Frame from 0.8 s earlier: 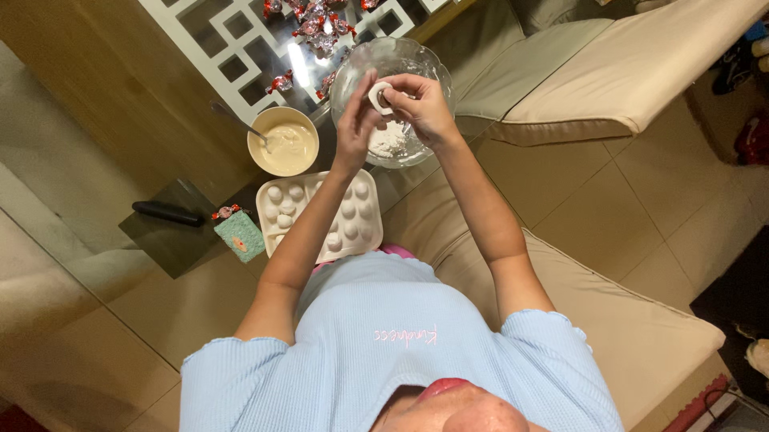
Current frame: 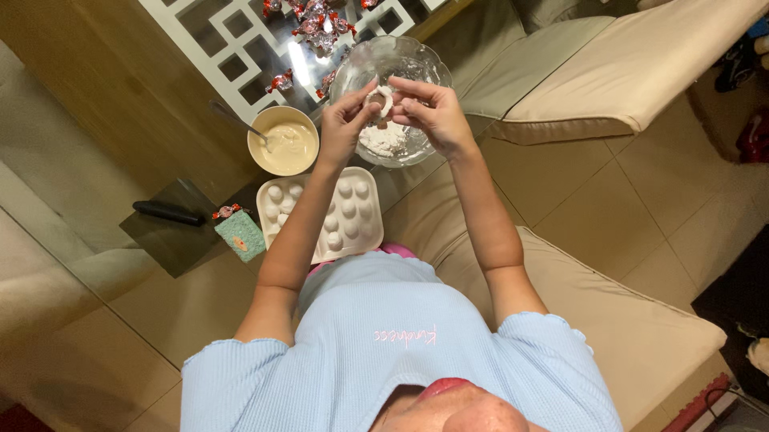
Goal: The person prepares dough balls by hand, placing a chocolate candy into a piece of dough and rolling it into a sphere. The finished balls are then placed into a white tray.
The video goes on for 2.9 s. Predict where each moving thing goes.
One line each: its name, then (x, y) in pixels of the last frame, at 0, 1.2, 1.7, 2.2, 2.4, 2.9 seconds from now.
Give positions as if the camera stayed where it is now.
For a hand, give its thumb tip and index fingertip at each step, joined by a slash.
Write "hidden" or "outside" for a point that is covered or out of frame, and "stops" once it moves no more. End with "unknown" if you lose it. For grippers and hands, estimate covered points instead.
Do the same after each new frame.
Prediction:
left hand: (378, 107)/(375, 80) (392, 115)/(388, 95) (389, 107)/(389, 91) (391, 111)/(384, 87) (392, 108)/(388, 91) (393, 111)/(382, 80)

